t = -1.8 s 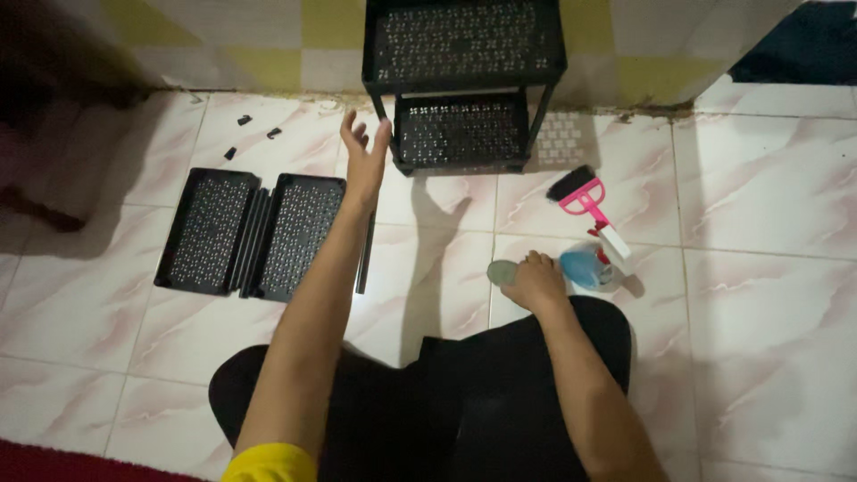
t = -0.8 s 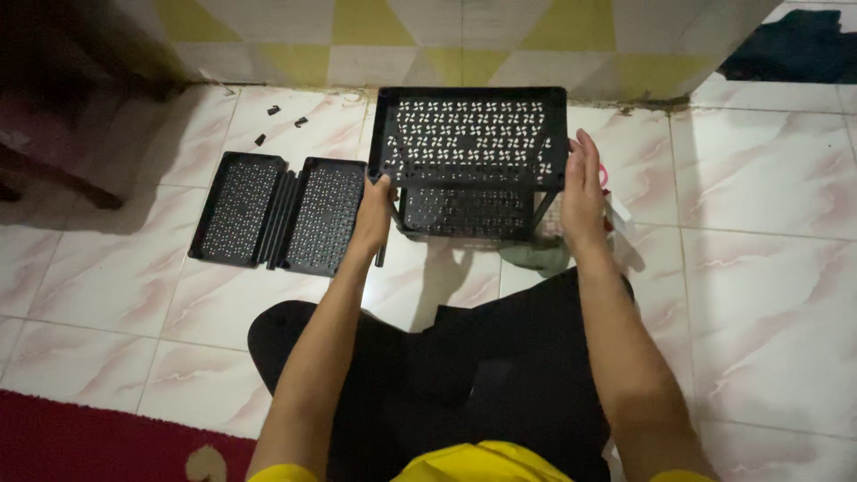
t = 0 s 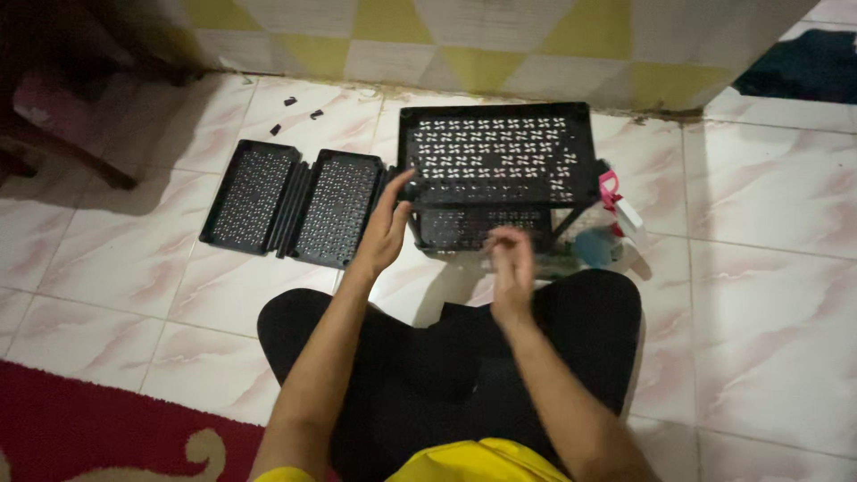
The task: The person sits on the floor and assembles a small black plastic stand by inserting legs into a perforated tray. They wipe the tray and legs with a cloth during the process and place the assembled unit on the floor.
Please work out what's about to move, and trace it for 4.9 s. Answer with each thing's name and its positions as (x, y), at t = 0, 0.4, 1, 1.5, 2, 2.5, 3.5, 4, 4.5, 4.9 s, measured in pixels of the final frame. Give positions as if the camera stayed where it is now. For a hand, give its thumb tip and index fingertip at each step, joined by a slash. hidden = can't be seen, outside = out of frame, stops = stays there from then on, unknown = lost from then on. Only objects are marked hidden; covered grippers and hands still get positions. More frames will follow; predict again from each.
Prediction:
black perforated plastic tray: (495, 155) (502, 160) (507, 166) (502, 162) (504, 160) (499, 160) (479, 141) (475, 143) stops
black plastic stand base with four legs: (482, 225) (500, 235) (501, 235) (496, 233) (499, 232) (503, 234) (470, 216) (464, 218) stops
left hand: (404, 203)/(403, 172) (409, 207)/(415, 194) (413, 211)/(419, 197) (407, 210)/(410, 185) (412, 206)/(409, 184) (418, 204)/(393, 172) (466, 230)/(472, 222) (491, 234)/(494, 196) (498, 232)/(507, 213) (502, 227)/(514, 204)
right hand: (500, 247)/(497, 235) (466, 226)/(456, 204) (470, 235)/(459, 218) (472, 237)/(466, 219) (466, 234)/(458, 207) (463, 220)/(449, 200) (572, 200)/(548, 192) (566, 204)/(540, 202) (571, 205)/(544, 200) (574, 205)/(548, 201)

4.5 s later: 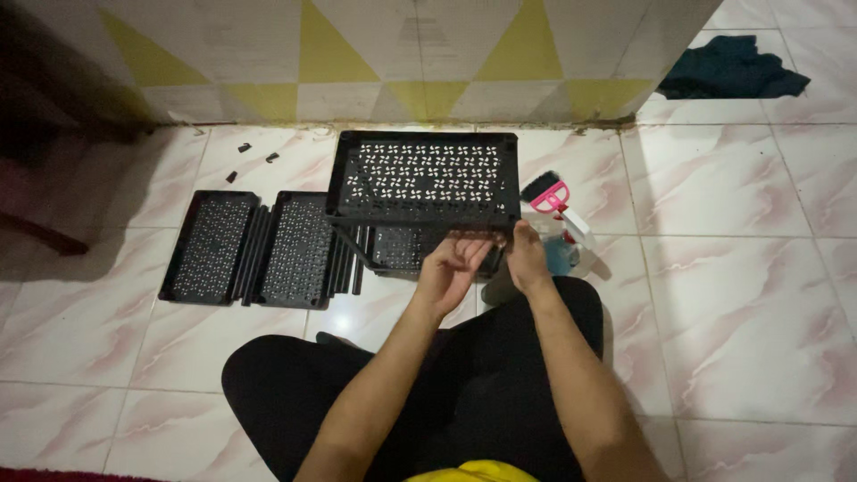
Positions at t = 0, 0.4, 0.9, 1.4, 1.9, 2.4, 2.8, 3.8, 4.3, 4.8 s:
black perforated plastic tray: (426, 178) (427, 174) (426, 171) (425, 172) (439, 161) (434, 157) (435, 166) (432, 173) (452, 168) (453, 175)
black plastic stand base with four legs: (426, 250) (427, 246) (425, 245) (434, 242) (439, 236) (434, 232) (433, 243) (429, 244) (446, 238) (441, 240)
left hand: (460, 258)/(465, 238) (463, 252)/(471, 228) (461, 227)/(471, 220) (364, 246)/(361, 238) (349, 189)/(352, 189) (454, 271)/(443, 244) (438, 273)/(434, 260) (407, 266)/(388, 248) (354, 196)/(365, 181) (376, 232)/(375, 218)
right hand: (526, 222)/(501, 220) (529, 222)/(505, 220) (520, 219)/(507, 234) (528, 221)/(507, 230) (519, 223)/(506, 232) (515, 225)/(527, 207) (509, 205)/(512, 189) (538, 121)/(538, 115) (533, 200)/(550, 183) (437, 245)/(428, 230)

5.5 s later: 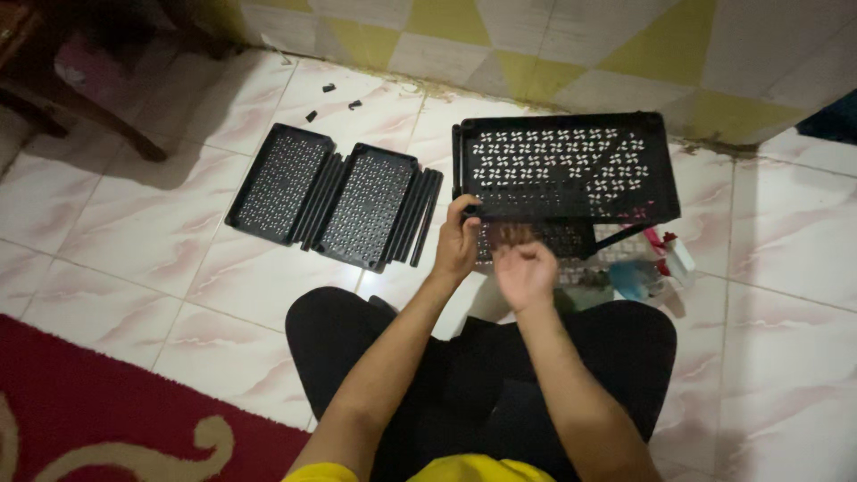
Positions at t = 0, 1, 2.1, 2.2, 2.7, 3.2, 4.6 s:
black perforated plastic tray: (565, 169) (572, 170) (540, 160) (543, 159) (547, 161) (550, 157) (540, 189)
black plastic stand base with four legs: (533, 234) (527, 237) (514, 232) (515, 232) (510, 227) (520, 227) (538, 181)
left hand: (476, 215)/(473, 200) (473, 202)/(466, 173) (551, 259)/(562, 224) (553, 257)/(566, 217) (559, 228)/(578, 211) (552, 212)/(583, 208) (522, 244)/(536, 244)
right hand: (527, 241)/(519, 225) (619, 225)/(595, 209) (637, 230)/(611, 213) (641, 229)/(614, 212) (628, 231)/(610, 214) (635, 231)/(612, 214) (641, 195)/(618, 201)

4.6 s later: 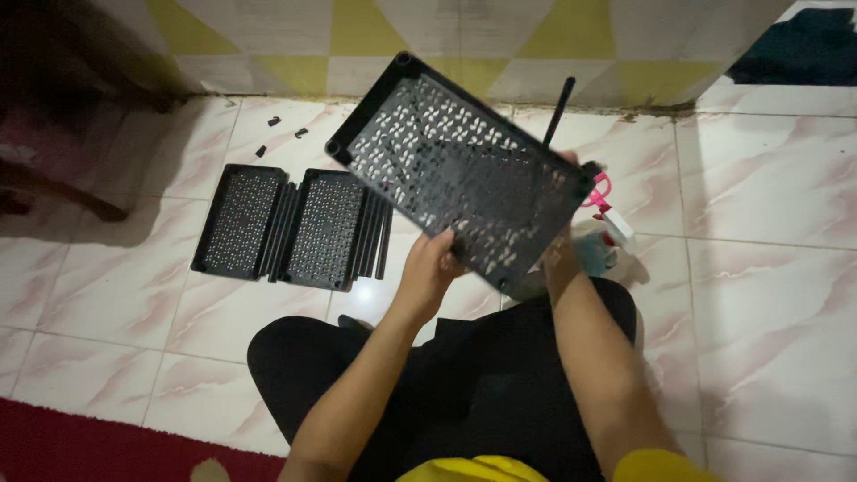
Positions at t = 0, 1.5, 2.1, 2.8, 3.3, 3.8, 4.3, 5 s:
black perforated plastic tray: (462, 174) (420, 259) (407, 278) (394, 268) (423, 263) (413, 256) (437, 276) (425, 261)
gray-green cloth: hidden (462, 193) (408, 310) (408, 310) (394, 208) (418, 306) (449, 224) (418, 269)
left hand: (446, 231)/(464, 228) (391, 286)/(397, 274) (369, 322)/(375, 309) (350, 293)/(365, 284) (377, 275)/(389, 268) (367, 271)/(374, 266) (393, 277)/(403, 280) (378, 272)/(397, 271)
right hand: (562, 162)/(545, 172) (476, 208)/(478, 195) (399, 336)/(396, 300) (418, 338)/(418, 316) (381, 238)/(386, 207) (423, 349)/(415, 325) (409, 222)/(439, 204) (429, 306)/(412, 268)

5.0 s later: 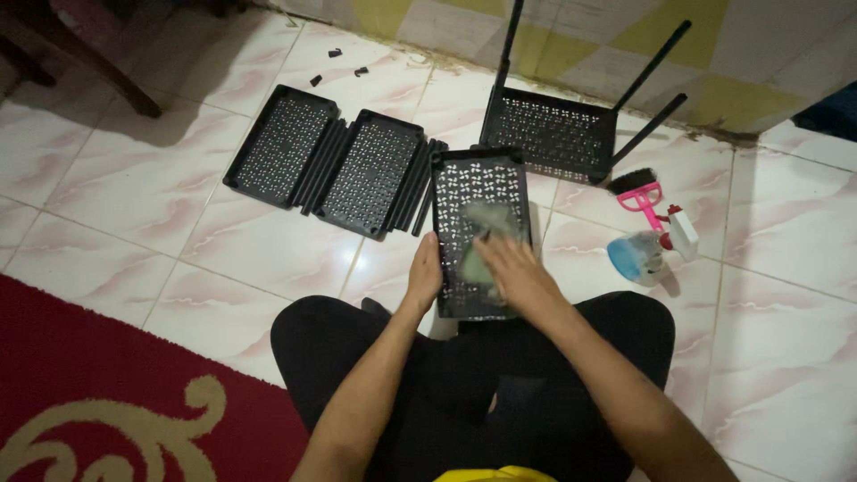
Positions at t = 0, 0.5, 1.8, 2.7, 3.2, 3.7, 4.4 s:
black perforated plastic tray: (481, 237) (470, 228) (472, 227) (481, 227) (487, 228) (491, 230) (444, 201)
gray-green cloth: (489, 241) (468, 256) (473, 271) (521, 199) (530, 158) (519, 228) (473, 274)
left hand: (433, 236)/(447, 240) (422, 235)/(434, 236) (420, 234)/(432, 232) (438, 231)/(440, 228) (440, 238)/(441, 232) (442, 239)/(442, 232) (397, 229)/(404, 220)
right hand: (482, 281)/(475, 239) (449, 308)/(451, 276) (445, 308)/(450, 274) (530, 226)/(527, 210) (537, 159)/(545, 131) (532, 223)/(539, 217) (461, 302)/(458, 285)

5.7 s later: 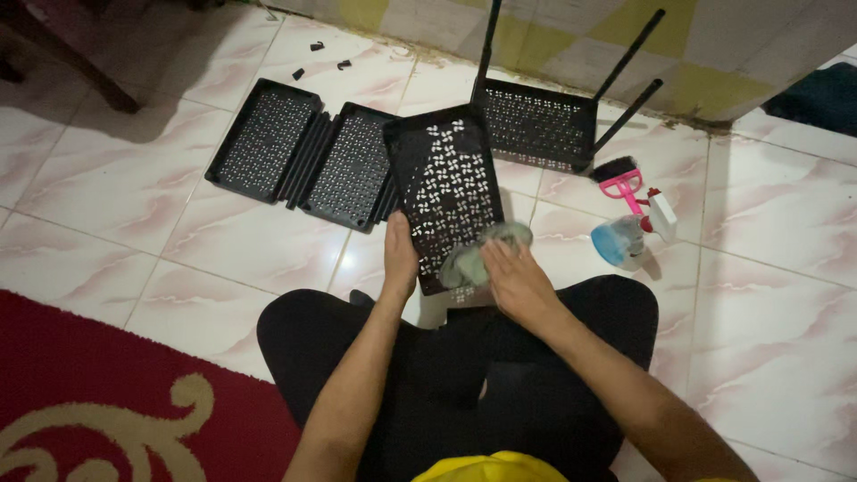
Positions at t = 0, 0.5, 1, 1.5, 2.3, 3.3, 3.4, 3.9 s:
black perforated plastic tray: (446, 198) (459, 220) (468, 226) (445, 205) (495, 195) (468, 199) (461, 194) (466, 214)
gray-green cloth: (482, 254) (456, 218) (470, 186) (456, 279) (612, 106) (456, 219) (441, 248) (527, 158)
left hand: (398, 219)/(411, 211) (408, 224)/(421, 222) (413, 228)/(427, 229) (393, 215)/(416, 214) (415, 219)/(419, 203) (402, 222)/(407, 212) (399, 222)/(403, 212) (436, 234)/(428, 224)
right hand: (491, 278)/(481, 249) (425, 248)/(424, 209) (435, 207)/(439, 166) (455, 306)/(446, 283) (608, 121)/(603, 116) (428, 248)/(431, 204) (420, 282)/(411, 239) (517, 180)/(533, 147)

